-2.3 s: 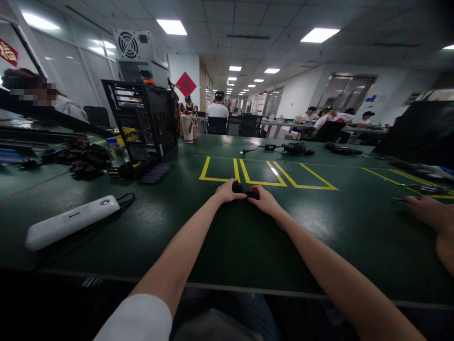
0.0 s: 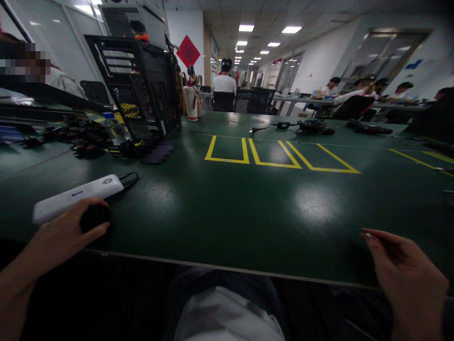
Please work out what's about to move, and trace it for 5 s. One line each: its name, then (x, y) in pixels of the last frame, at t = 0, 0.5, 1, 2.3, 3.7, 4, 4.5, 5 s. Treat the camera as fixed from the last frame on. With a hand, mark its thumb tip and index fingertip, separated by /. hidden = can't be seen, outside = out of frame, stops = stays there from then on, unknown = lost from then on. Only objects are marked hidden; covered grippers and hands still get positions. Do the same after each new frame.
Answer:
black computer mouse: (94, 218) (206, 186) (233, 175) (240, 177) stops
left hand: (108, 217)/(108, 207) (210, 196)/(214, 180) (239, 187)/(238, 165) (245, 188)/(248, 167) stops
right hand: (369, 240)/(371, 232) (259, 212)/(253, 205) (237, 172)/(237, 171) (247, 183)/(248, 173) (249, 182)/(247, 173) (249, 178)/(248, 172) (248, 184)/(248, 173) (248, 182)/(249, 173)

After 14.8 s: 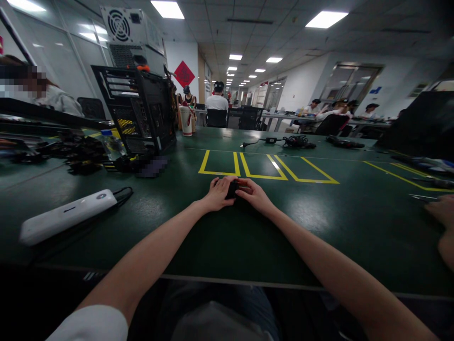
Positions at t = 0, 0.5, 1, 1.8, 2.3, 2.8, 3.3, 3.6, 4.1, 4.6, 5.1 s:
black computer mouse: (231, 189) (231, 190) (231, 190) (231, 190) (231, 189) (231, 189) (231, 189) (231, 190) (231, 190) (230, 186) (236, 181)
black mouse cover: hidden hidden hidden hidden hidden hidden hidden hidden hidden (241, 192) (253, 187)
left hand: (233, 200)/(238, 180) (233, 200)/(238, 180) (233, 200)/(237, 180) (233, 200)/(237, 180) (233, 200)/(237, 180) (233, 200)/(237, 180) (233, 199)/(236, 180) (232, 200)/(237, 180) (233, 200)/(237, 180) (234, 195)/(234, 179) (243, 189)/(238, 173)
right hand: (238, 193)/(237, 183) (238, 192)/(238, 183) (238, 192)/(238, 184) (237, 193)/(237, 185) (237, 194)/(236, 183) (237, 193)/(236, 183) (238, 193)/(236, 183) (238, 196)/(237, 186) (241, 198)/(237, 186) (239, 198)/(239, 185) (249, 190)/(252, 181)

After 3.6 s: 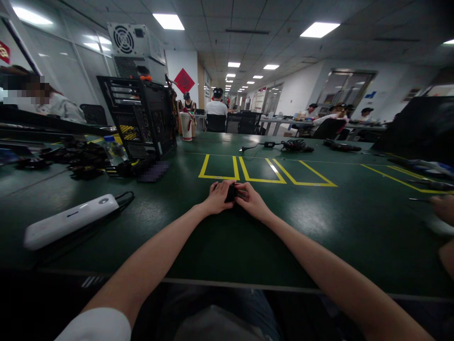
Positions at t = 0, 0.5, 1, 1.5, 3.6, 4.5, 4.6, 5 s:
black computer mouse: (231, 193) (231, 193) (230, 190) (236, 184) (101, 239) (99, 238) (99, 237) (175, 203)
black mouse cover: hidden hidden (241, 195) (252, 191) hidden hidden hidden hidden
left hand: (232, 203)/(236, 183) (233, 204)/(236, 184) (233, 199)/(234, 183) (242, 193)/(237, 177) (109, 242)/(117, 222) (110, 239)/(110, 225) (109, 240)/(108, 226) (181, 210)/(180, 198)
right hand: (237, 199)/(237, 190) (240, 201)/(236, 190) (239, 201)/(238, 188) (249, 194)/(252, 185) (328, 245)/(335, 235) (325, 247)/(327, 239) (326, 247)/(327, 239) (273, 225)/(269, 220)

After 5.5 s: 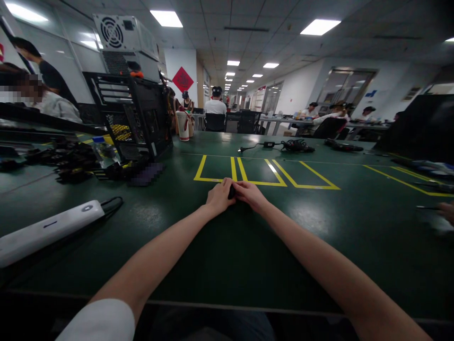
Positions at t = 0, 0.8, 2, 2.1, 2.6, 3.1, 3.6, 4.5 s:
black computer mouse: (231, 191) (226, 199) stops
left hand: (235, 199)/(235, 186) (232, 210)/(236, 186) stops
right hand: (233, 184)/(232, 184) (236, 198)/(234, 190) (234, 205)/(235, 193) (235, 203)/(235, 194) (235, 204)/(234, 193) (234, 200)/(234, 191) (234, 201)/(234, 191) (234, 202)/(235, 194)

